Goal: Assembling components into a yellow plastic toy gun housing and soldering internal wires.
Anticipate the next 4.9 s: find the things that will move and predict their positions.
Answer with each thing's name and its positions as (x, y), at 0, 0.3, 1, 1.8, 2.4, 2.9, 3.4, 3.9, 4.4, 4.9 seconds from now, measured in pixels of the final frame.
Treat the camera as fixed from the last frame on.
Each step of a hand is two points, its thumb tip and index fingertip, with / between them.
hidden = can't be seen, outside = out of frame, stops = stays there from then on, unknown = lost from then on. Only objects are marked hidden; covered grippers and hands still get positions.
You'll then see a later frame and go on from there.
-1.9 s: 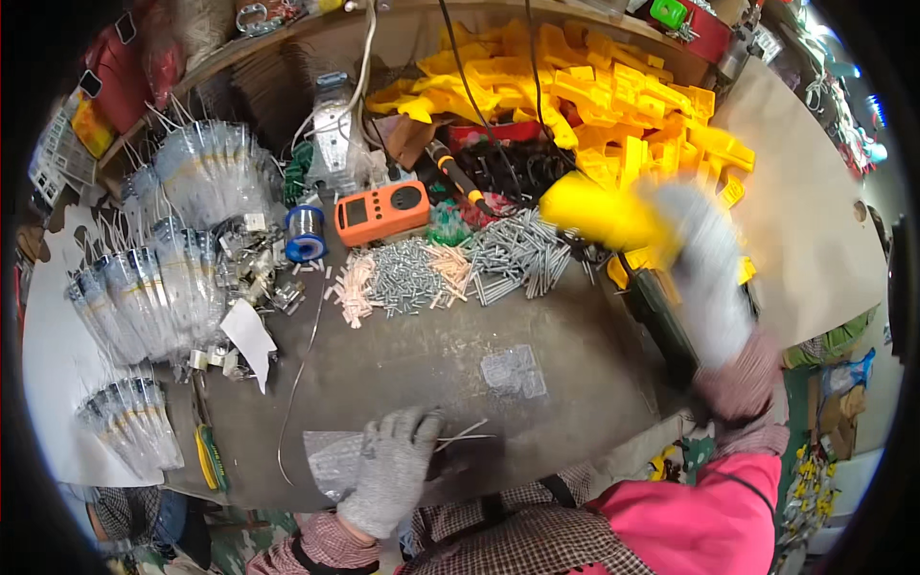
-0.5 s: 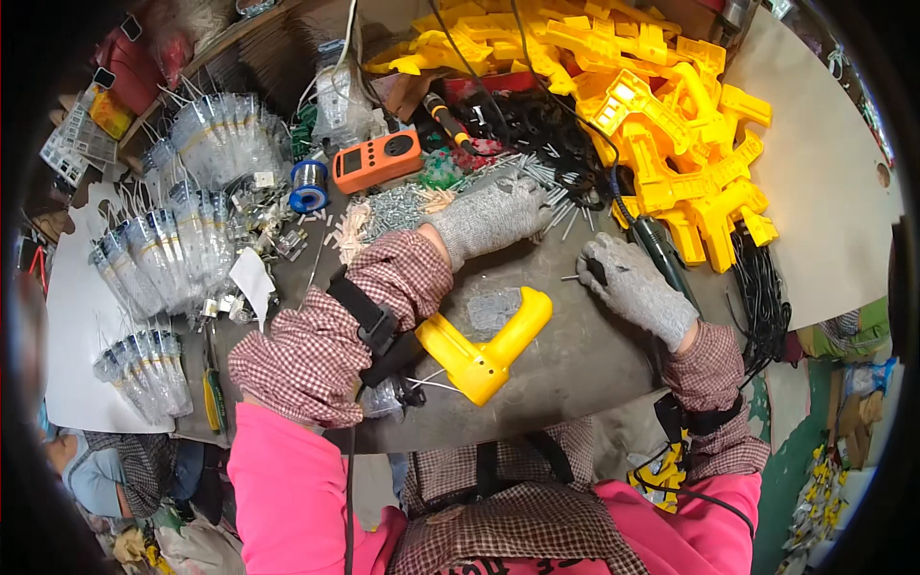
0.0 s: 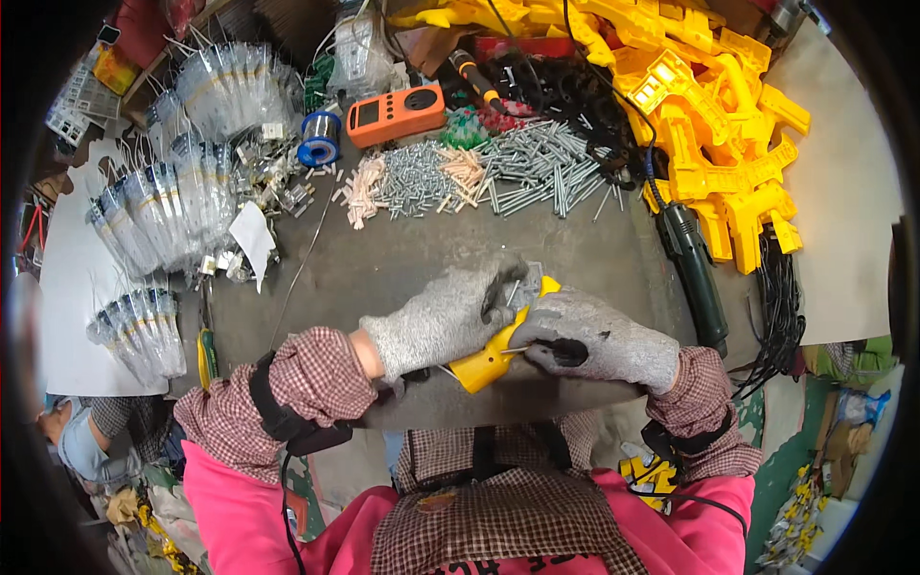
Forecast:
yellow plastic gun housing half: (492, 356) (489, 347) (483, 357) (490, 325) (475, 319) (455, 329) (465, 314) (452, 320) (459, 324) (465, 320)
bubble-wrapped metal heating element: (417, 375) (417, 375) (417, 375) (341, 365) (336, 364) (330, 366) (332, 359) stops
dark green electric screwdriver: (691, 273) (691, 273) (691, 273) (691, 273) (691, 273) (691, 273) (739, 242) (599, 270) (593, 266) (586, 261)
long silver screw: (513, 293) hidden hidden (438, 328) (423, 328) hidden hidden hidden hidden hidden
left hand: (504, 311)/(512, 275) (499, 296)/(512, 274) (492, 339)/(516, 308) (431, 385)/(418, 320) (432, 388)/(414, 323) (427, 383)/(409, 324) (429, 372)/(408, 315) (426, 375)/(407, 315) (424, 373)/(412, 317) (428, 374)/(415, 315)
right hand: (533, 352)/(519, 340) (532, 361)/(520, 352) (520, 350)/(515, 342) (516, 367)/(525, 327) (492, 360)/(500, 318) (492, 311)/(502, 267) (748, 241)/(726, 194) (659, 242)/(636, 216) (654, 241)/(631, 224) (651, 232)/(628, 216)

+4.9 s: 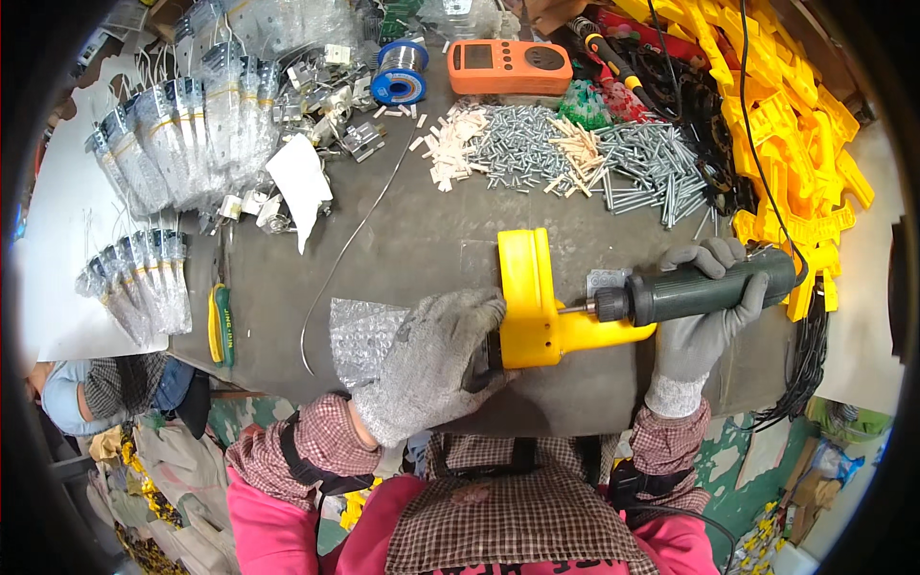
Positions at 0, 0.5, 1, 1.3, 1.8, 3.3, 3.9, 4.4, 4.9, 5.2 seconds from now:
yellow plastic gun housing half: (540, 313) (543, 310) (544, 306) (541, 305) (523, 271) (567, 351) (569, 351) (587, 354) (543, 386) (543, 386)
bubble-wrapped metal heating element: (400, 342) (405, 339) (405, 338) (403, 337) (403, 316) (409, 346) (409, 340) (399, 338) (373, 339) (373, 339)
dark green electric screwdriver: (697, 287) (707, 328) (699, 323) (696, 323) (743, 278) hidden hidden (744, 293) stops
indicator light with red and green wires: hidden hidden hidden hidden hidden hidden hidden (667, 215) (579, 331) (579, 319)
left hand: (504, 374)/(500, 305) (490, 372)/(487, 290) (495, 372)/(486, 296) (496, 373)/(485, 296) (429, 333)/(445, 274) (489, 356)/(532, 313) (490, 353)/(534, 311) (538, 373)/(568, 331) (541, 329)/(545, 301) (541, 325)/(542, 295)
right hand: (766, 281)/(745, 255) (773, 330)/(756, 297) (767, 327)/(742, 304) (766, 330)/(741, 307) (745, 310)/(760, 260) (662, 151)/(668, 140) (606, 92)/(607, 82) (671, 230)/(670, 205) (581, 353)/(573, 326) (589, 350)/(576, 316)

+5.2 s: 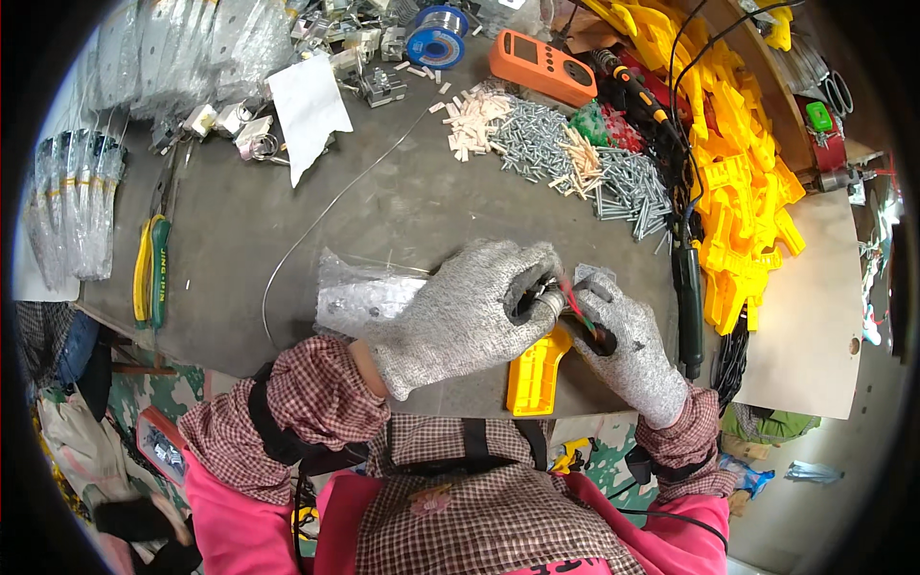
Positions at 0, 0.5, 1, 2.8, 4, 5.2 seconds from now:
indicator light with red and green wires: (575, 305) (582, 323) (596, 307) (531, 270) (543, 269) (552, 296)
left hand: (547, 305)/(549, 278) (544, 321)/(548, 301) (534, 294)/(555, 239) (495, 330)/(535, 299) (516, 275)/(508, 201) (533, 298)/(512, 275)
right hand: (570, 337)/(566, 303) (575, 324)/(571, 313) (572, 341)/(568, 326) (549, 303)/(542, 289) (536, 289)/(537, 282) (532, 310)/(538, 293)

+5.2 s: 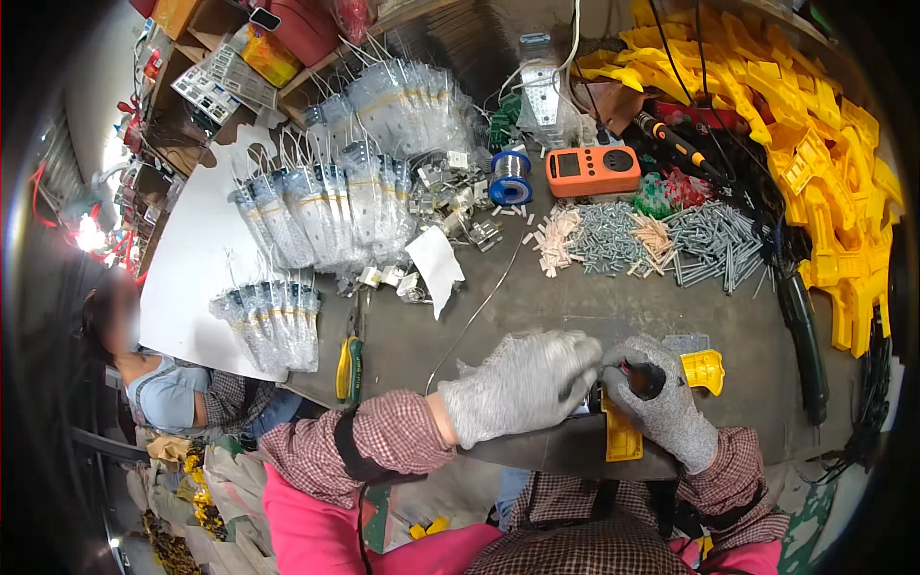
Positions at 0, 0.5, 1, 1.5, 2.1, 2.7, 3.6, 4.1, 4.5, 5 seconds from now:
indicator light with red and green wires: (621, 368) (615, 362) (617, 363) (615, 363) (615, 362) (615, 360) (616, 363) (604, 381) stops
left hand: (596, 372)/(582, 356) (583, 368)/(571, 350) (589, 352)/(575, 375) (579, 378)/(574, 365) (567, 290)/(558, 288) (539, 287)/(542, 278) (577, 381)/(590, 360) (623, 273)/(634, 258) (628, 244)/(640, 225) (560, 309)/(565, 300)
right hand: (610, 382)/(611, 367) (600, 373)/(600, 357) (599, 375)/(601, 361) (601, 378)/(605, 366) (606, 383)/(608, 364) (602, 375)/(601, 364) (610, 385)/(614, 372) (713, 318)/(708, 310) (709, 335)/(705, 318) unknown

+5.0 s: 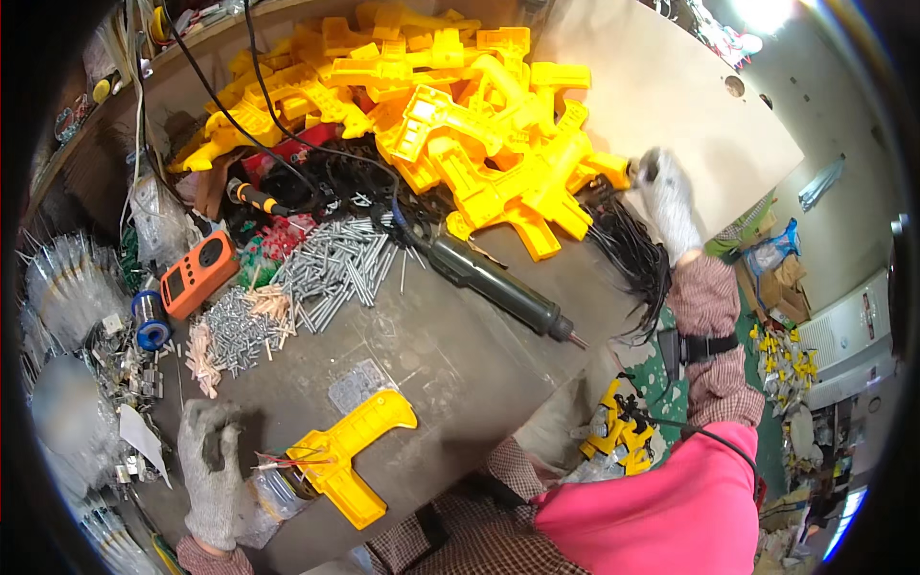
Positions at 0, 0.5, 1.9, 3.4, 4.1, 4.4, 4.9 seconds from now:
black power cord: (632, 175) (465, 287) (352, 325) (367, 334) (338, 344) (352, 332) (351, 333)
small white insulating sleeve: hidden hidden (179, 404) hidden (239, 420) (230, 408) (243, 417)
left hand: (233, 432)/(232, 421) (266, 496)/(265, 490) (204, 405)/(204, 390) (262, 424)/(262, 413) (259, 421)/(258, 405) (247, 413)/(248, 396) (253, 419)/(259, 405)
right hand: (645, 168)/(653, 164) (463, 218)/(456, 197) (279, 402)/(281, 401) (296, 424)/(288, 417) (285, 414)/(238, 365) (289, 396)/(272, 389) (283, 401)/(280, 396)

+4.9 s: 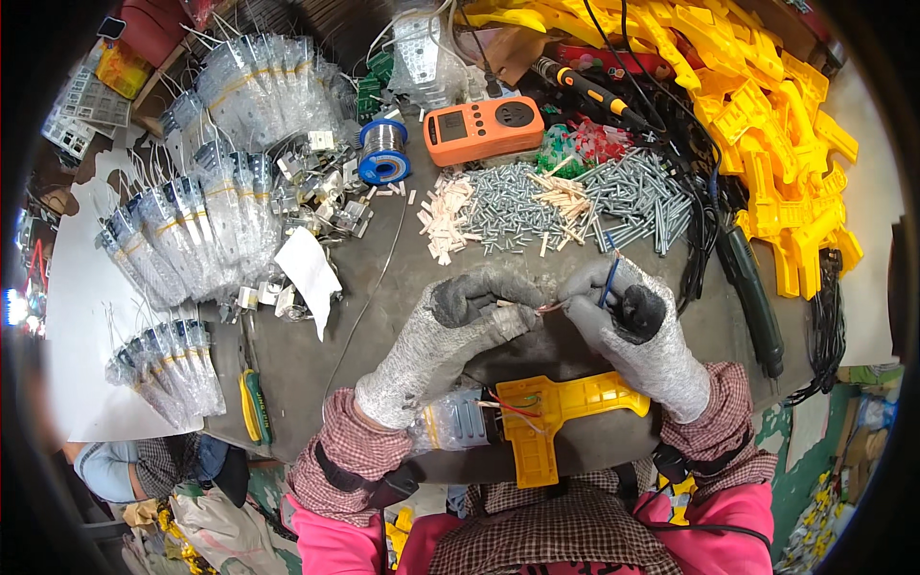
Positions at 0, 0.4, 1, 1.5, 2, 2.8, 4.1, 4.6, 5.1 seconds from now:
yellow plastic gun housing half: (546, 411) (546, 411) (546, 411) (546, 411) (546, 411) (546, 411) (543, 430) (536, 431) (533, 439)
indicator light with red and green wires: (519, 408) (519, 408) (519, 408) (519, 408) (519, 408) (519, 408) (529, 389) (521, 391) (517, 402)
black power cord: (690, 279) (687, 279) (686, 286) (680, 283) (674, 282) (682, 277) (664, 320) (650, 325) (644, 329)
small white insulating sleeve: (506, 303) (502, 303) (497, 304) hidden hidden hidden (501, 355) stops
left hand: (526, 313)/(531, 298) (525, 322)/(528, 305) (522, 317)/(522, 287) (535, 333)/(543, 311) (523, 317)/(526, 292) (394, 486)/(410, 450) (506, 420)/(517, 401) (492, 390)/(493, 369) (502, 391)/(500, 372)
right hand: (567, 308)/(564, 301) (556, 325)/(558, 302) (563, 314)/(549, 281) (573, 329)/(557, 232) (560, 327)/(532, 287) (568, 303)/(553, 314) (536, 376)/(520, 366) (524, 378)/(535, 388) (517, 393)/(527, 397)

